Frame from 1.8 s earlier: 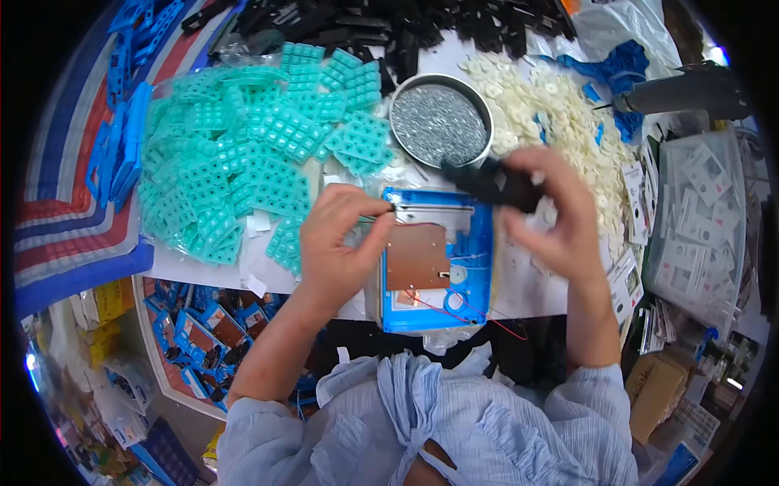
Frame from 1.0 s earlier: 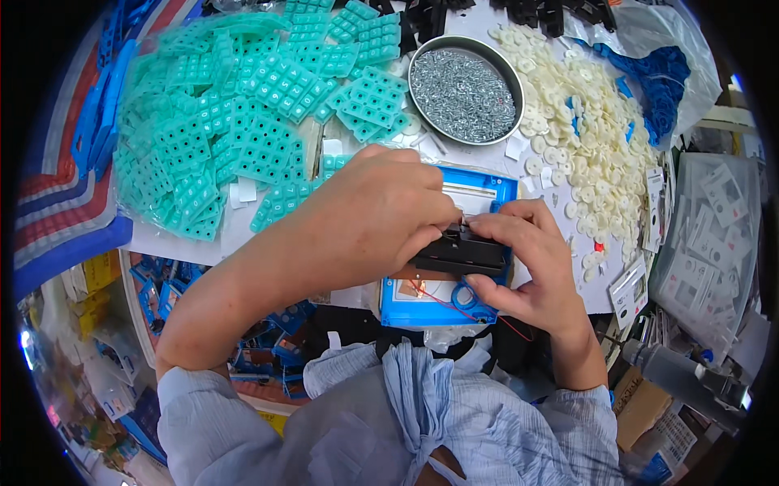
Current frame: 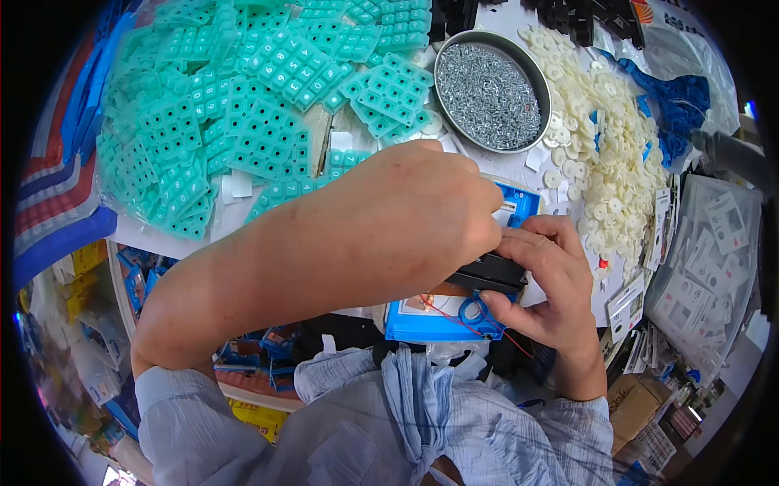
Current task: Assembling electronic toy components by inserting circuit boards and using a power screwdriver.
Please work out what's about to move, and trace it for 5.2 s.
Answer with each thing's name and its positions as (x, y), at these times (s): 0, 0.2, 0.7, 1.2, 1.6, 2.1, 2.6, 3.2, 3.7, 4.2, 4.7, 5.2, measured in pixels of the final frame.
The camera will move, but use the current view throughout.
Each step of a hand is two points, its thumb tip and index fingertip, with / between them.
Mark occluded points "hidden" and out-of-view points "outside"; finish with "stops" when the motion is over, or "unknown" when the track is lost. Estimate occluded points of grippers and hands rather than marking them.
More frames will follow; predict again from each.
black plastic mechanism: (484, 270) (487, 271) (479, 271) (465, 276) (462, 280) (464, 275) (464, 275) (486, 285) (462, 275) (459, 275) (459, 275) (472, 274)
gray power screwdriver: (736, 156) (736, 156) (736, 156) (736, 156) (736, 156) (736, 156) (698, 336) (704, 400) (681, 370) (661, 382) (632, 408) (737, 338)
left hand: (457, 262)/(453, 245) (449, 259)/(442, 244) (436, 295)/(450, 248) (442, 306)/(451, 250) (447, 313)/(454, 255) (496, 105)/(483, 90) (548, 171)/(541, 155) (481, 276)/(497, 276) (438, 299)/(449, 259) (433, 302)/(455, 263) (442, 294)/(452, 265) (447, 295)/(463, 257)
right hand: (491, 292)/(502, 246) (490, 291)/(503, 244) (482, 299)/(500, 250) (484, 304)/(478, 257) (481, 304)/(478, 254) (548, 368)/(588, 320) (701, 390)/(729, 313) (669, 456)/(704, 389) (639, 409)/(665, 327) (593, 409)/(620, 320) (497, 390)/(557, 326) (627, 426)/(753, 323)

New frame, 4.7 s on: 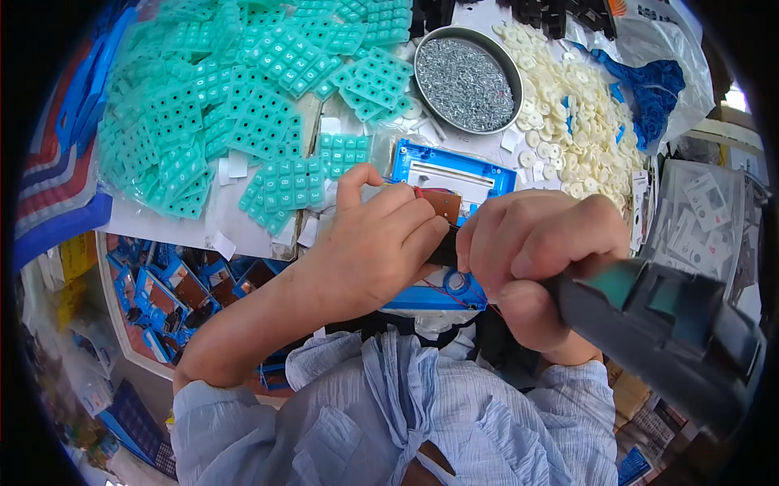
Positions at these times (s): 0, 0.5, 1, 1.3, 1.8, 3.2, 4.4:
black plastic mechanism: (443, 249) (456, 247) (467, 196) (456, 176) (451, 175) (490, 178) (490, 178)
gray power screwdriver: (621, 316) (716, 255) (716, 255) (716, 255) (716, 255) (701, 294) (681, 195)
left hand: (428, 264)/(435, 233) (432, 265)/(446, 226) (432, 244)/(422, 173) (425, 237)/(439, 178) (424, 229)/(441, 179) (491, 245)/(495, 239) (410, 265)/(432, 232)
right hand: (485, 311)/(534, 252) (622, 355)/(732, 244) (492, 229)/(485, 180) (487, 197)/(491, 159) (487, 203)/(490, 172) (670, 335)/(710, 223) (585, 157)/(605, 119)

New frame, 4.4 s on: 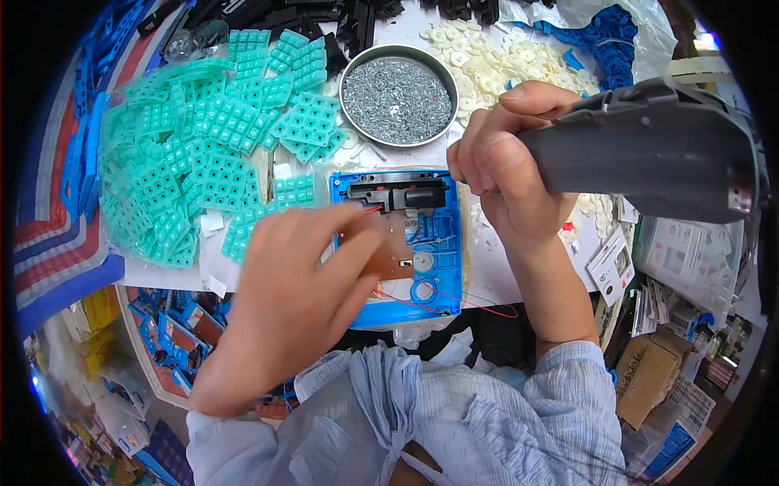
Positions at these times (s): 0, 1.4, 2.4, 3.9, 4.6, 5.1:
gray power screwdriver: (609, 148) (692, 133) stops
small round blue knob: hidden hidden (489, 318) (425, 255) stops
left hand: (356, 284)/(365, 252) (173, 350)/(154, 354) (483, 328)/(493, 298) (406, 320)/(416, 286) (76, 126)/(67, 141) (61, 151)/(63, 153)
right hand: (482, 145)/(500, 96) (648, 130)/(640, 123) (505, 350)/(512, 331) (500, 269)/(500, 257) (658, 101)/(631, 61) (641, 156)/(644, 142)

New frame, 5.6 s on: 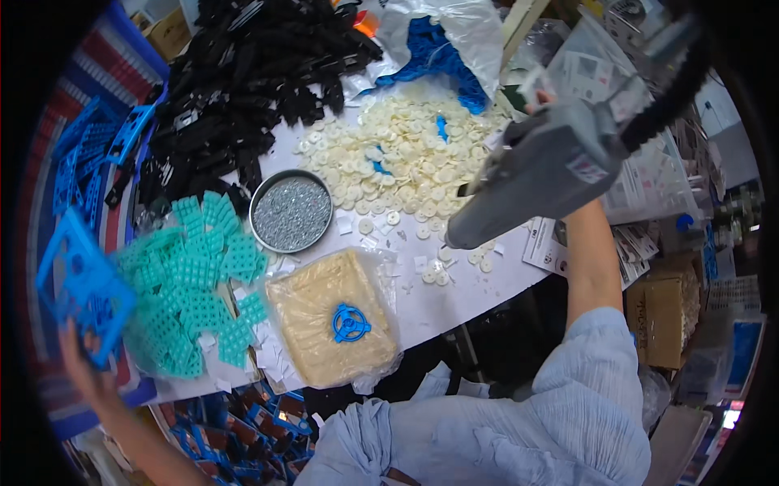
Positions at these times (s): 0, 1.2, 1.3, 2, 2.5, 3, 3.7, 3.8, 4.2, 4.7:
blue toy housing with keypad grid: (85, 286) (296, 311) (294, 312) (292, 314) (287, 322) (283, 332) (278, 338) (277, 338) (270, 342) (277, 336)
white printed faceplate: hidden (297, 323) (296, 324) (288, 333) (280, 347) (274, 356) (269, 363) (269, 363) (270, 362) (279, 354)
left hand: (71, 321)/(74, 309) (270, 335)/(259, 304) (267, 336)/(247, 302) (255, 344)/(240, 313) (246, 364)/(235, 334) (240, 370)/(228, 340) (238, 375)/(223, 345) (236, 377)/(220, 349) (234, 380)/(214, 352) (227, 352)/(237, 332)
right hand: (538, 113)/(545, 98) (341, 304)/(323, 273) (339, 304)/(321, 275) (332, 355)/(312, 295) (324, 365)/(300, 307) (321, 375)/(295, 320) (315, 381)/(295, 339) (313, 378)/(298, 343) (315, 370)/(290, 326) (328, 368)/(305, 319)

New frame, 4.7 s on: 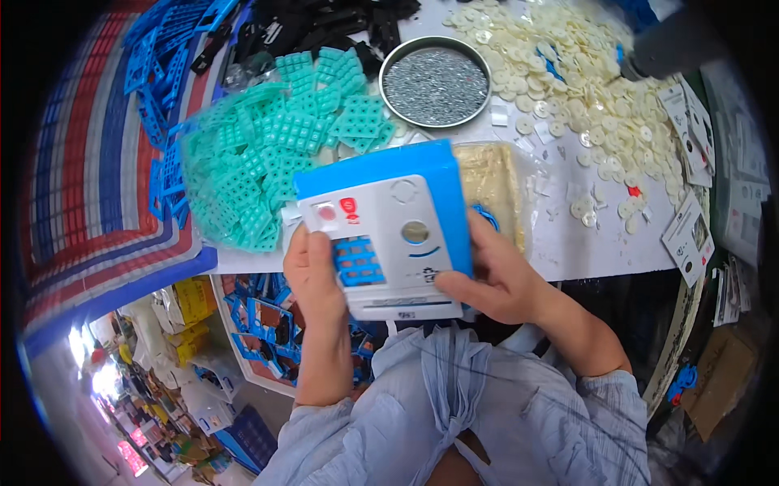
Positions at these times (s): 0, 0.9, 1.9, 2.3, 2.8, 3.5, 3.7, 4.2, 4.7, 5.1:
blue toy housing with keypad grid: (387, 225) (390, 193) (391, 180) (388, 176) (379, 183) (388, 205) (408, 210) (441, 183) (460, 183) (470, 257)
white printed faceplate: (382, 248) (390, 212) (372, 197) (370, 197) (359, 208) (381, 229) (403, 237) (438, 198) (456, 202) (452, 214)
left hand: (314, 233)/(332, 210) (333, 227)/(351, 216) (310, 201)/(353, 182) (308, 207)/(348, 184) (429, 291)/(303, 194) (295, 241)/(323, 210) (278, 219)/(328, 207) (335, 205)/(362, 229) (438, 239)/(389, 210) (398, 226)/(346, 165)
right hand: (442, 283)/(430, 213) (449, 174)/(431, 174) (451, 269)/(452, 155) (462, 274)/(460, 167) (436, 299)/(442, 201) (440, 232)/(460, 190) (468, 241)/(475, 186) (508, 192)/(495, 158) (535, 216)/(523, 152) (505, 268)/(514, 239)

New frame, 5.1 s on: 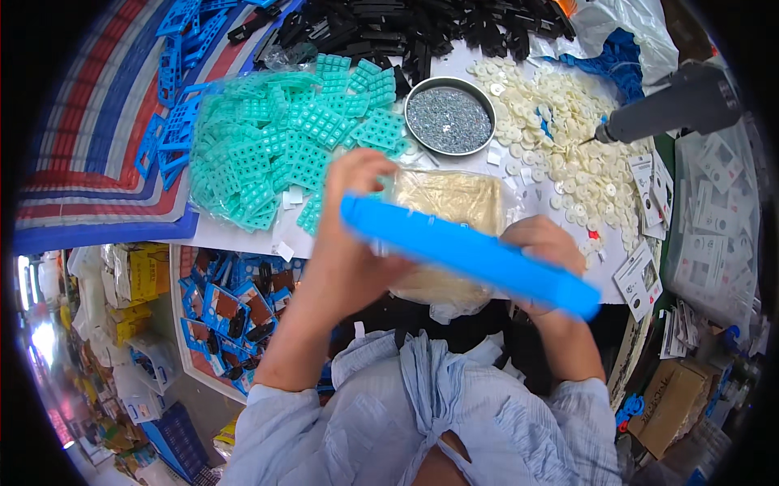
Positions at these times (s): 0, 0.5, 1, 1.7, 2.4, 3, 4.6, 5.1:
blue toy housing with keypad grid: (469, 253) (444, 243) (441, 235) stops
white printed faceplate: (450, 223) (439, 235) (438, 228) (441, 203) stops
left hand: (411, 220)/(382, 159) (408, 224)/(384, 172) (405, 217)/(403, 174) (433, 275)/(452, 243) (452, 263)/(447, 251) (437, 276)/(452, 257) (434, 282)/(460, 255) (433, 276)/(460, 255)
right hand: (494, 266)/(505, 243) (492, 267)/(492, 232) (482, 261)/(483, 220) (531, 159)/(533, 153) (477, 232)/(472, 220) (470, 250)/(483, 255) unknown

